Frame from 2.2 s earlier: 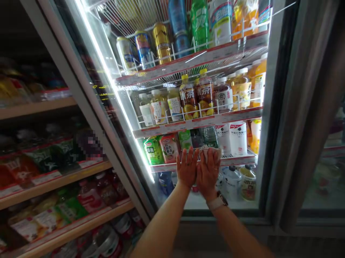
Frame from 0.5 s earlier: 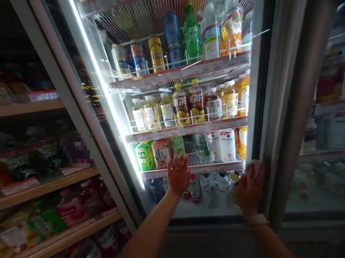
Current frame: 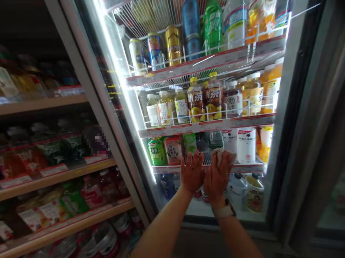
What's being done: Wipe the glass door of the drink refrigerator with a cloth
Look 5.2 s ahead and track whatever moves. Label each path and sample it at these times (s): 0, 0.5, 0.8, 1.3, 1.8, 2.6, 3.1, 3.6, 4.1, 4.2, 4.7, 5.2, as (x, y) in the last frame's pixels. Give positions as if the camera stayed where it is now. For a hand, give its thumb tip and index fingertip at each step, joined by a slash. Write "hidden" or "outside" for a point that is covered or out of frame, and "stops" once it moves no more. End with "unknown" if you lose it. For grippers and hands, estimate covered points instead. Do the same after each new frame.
white wiping cloth: (224, 157) (235, 163) (273, 167) (223, 163) (239, 165) (177, 167) (172, 183) (154, 129) (160, 147) (161, 154) (169, 176) (145, 133)
left hand: (203, 167)/(202, 155) (202, 168)/(202, 155) (203, 167)/(203, 155) (203, 168)/(203, 155) (191, 174)/(190, 160) (160, 167)/(154, 155) (160, 167)/(153, 156) (158, 167)/(153, 155) (157, 167)/(151, 155) (157, 167)/(151, 155) (157, 167)/(151, 156) (150, 156)/(137, 142)
right hand: (210, 168)/(217, 154) (223, 174)/(224, 160) (252, 175)/(266, 163) (207, 171)/(212, 160) (229, 175)/(229, 161) (170, 178)/(168, 168) (175, 192)/(164, 186) (160, 142)/(146, 138) (166, 160)/(149, 154) (169, 166)/(152, 160) (177, 182)/(162, 180) (151, 148)/(135, 138)

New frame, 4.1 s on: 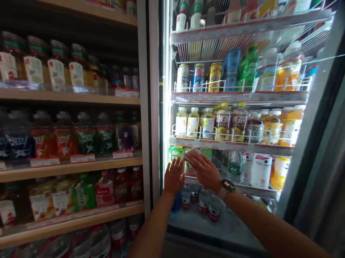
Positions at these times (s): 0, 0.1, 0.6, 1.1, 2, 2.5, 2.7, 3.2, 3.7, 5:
white wiping cloth: (193, 156) (192, 161) (193, 185) (184, 141) (198, 123) (186, 170) (192, 185) (232, 143) (227, 182) (228, 188)
left hand: (182, 173)/(182, 161) (182, 173)/(182, 161) (182, 174)/(182, 162) (179, 162)/(173, 147) (177, 161)/(173, 147) (176, 161)/(173, 148) (176, 161)/(173, 147) (196, 166)/(194, 152) (217, 175)/(214, 162) (216, 190)/(219, 179)
right hand: (196, 169)/(185, 159) (197, 175)/(185, 166) (200, 192)/(187, 187) (186, 154)/(176, 143) (197, 140)/(187, 129) (191, 182)/(179, 175) (199, 194)/(186, 190) (234, 155)/(224, 146) (228, 194)/(220, 184) (224, 197)/(223, 185)

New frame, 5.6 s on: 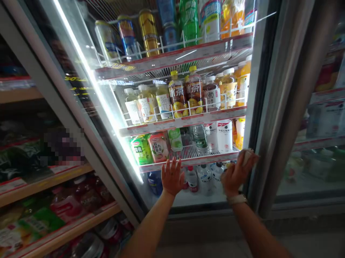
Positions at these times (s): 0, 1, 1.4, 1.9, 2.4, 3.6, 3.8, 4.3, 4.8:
white wiping cloth: (249, 158) (253, 161) (223, 157) (200, 163) (250, 161) (252, 158) (251, 159) (191, 156) (187, 159)
left hand: (182, 172)/(179, 161) (182, 171)/(180, 162) (182, 172)/(180, 162) (182, 172)/(180, 161) (182, 171)/(180, 161) (181, 170)/(180, 161) (182, 171)/(180, 161) (156, 174)/(148, 162) (150, 171)/(142, 162)
right hand: (231, 165)/(242, 153) (240, 168)/(247, 155) (208, 166)/(215, 155) (197, 173)/(191, 163) (233, 167)/(244, 156) (238, 166)/(242, 153) (234, 165)/(245, 153) (180, 168)/(182, 156) (184, 171)/(178, 161)

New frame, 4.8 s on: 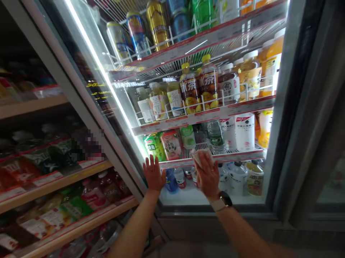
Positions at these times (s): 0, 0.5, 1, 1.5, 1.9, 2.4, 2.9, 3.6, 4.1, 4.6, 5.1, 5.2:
white wiping cloth: (202, 157) (265, 150) (169, 157) (183, 184) (237, 144) (169, 167) (222, 161) (203, 154) (174, 170) (263, 158) (208, 151) (186, 158)
left hand: (164, 168)/(155, 159) (165, 168)/(156, 158) (169, 174)/(156, 160) (168, 171)/(156, 159) (167, 170)/(156, 159) (170, 176)/(156, 160) (167, 171)/(156, 158) stops
right hand: (198, 170)/(192, 158) (241, 157)/(257, 144) (168, 169)/(160, 160) (189, 191)/(177, 187) (219, 154)/(227, 139) (167, 178)/(160, 171) (220, 171)/(213, 162) (193, 166)/(193, 154) (177, 179)/(167, 173) (244, 168)/(256, 157) (196, 164)/(201, 151) (179, 170)/(179, 158)

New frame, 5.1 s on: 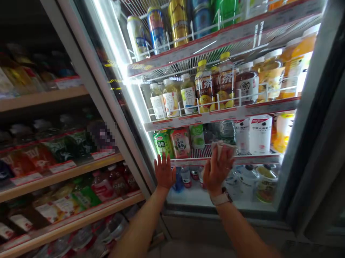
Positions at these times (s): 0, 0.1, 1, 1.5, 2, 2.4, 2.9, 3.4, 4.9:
white wiping cloth: (223, 150) (199, 156) (296, 158) (251, 146) (181, 171) (232, 166) (265, 153) (183, 170) (187, 142)
right hand: (208, 163)/(216, 150) (190, 168)/(192, 155) (272, 167)/(285, 152) (230, 157)/(241, 143) (183, 181)/(172, 174) (231, 178)/(224, 168) (243, 164)/(260, 153) (183, 177)/(173, 171) (187, 156)/(179, 144)

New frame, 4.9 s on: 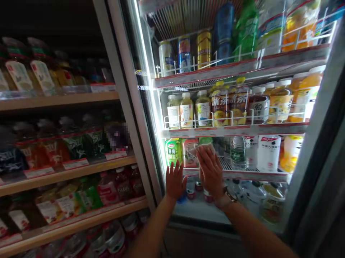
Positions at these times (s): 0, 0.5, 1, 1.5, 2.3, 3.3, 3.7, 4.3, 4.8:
white wiping cloth: (204, 152) (188, 166) (173, 133) (181, 183) (177, 170) (189, 169) (194, 173) (188, 162) (198, 181)
left hand: (185, 177)/(183, 165) (185, 178)/(177, 164) (174, 171)/(164, 158) (173, 176)/(163, 159) (173, 178)/(160, 160) (187, 176)/(173, 164) (188, 175)/(176, 163) stops
right hand: (202, 166)/(197, 154) (191, 180)/(180, 174) (180, 149)/(165, 142) (185, 192)/(175, 189) (180, 182)/(170, 179) (195, 181)/(184, 176) (197, 183)/(187, 179) (194, 174)/(181, 168) (204, 193)/(191, 188)

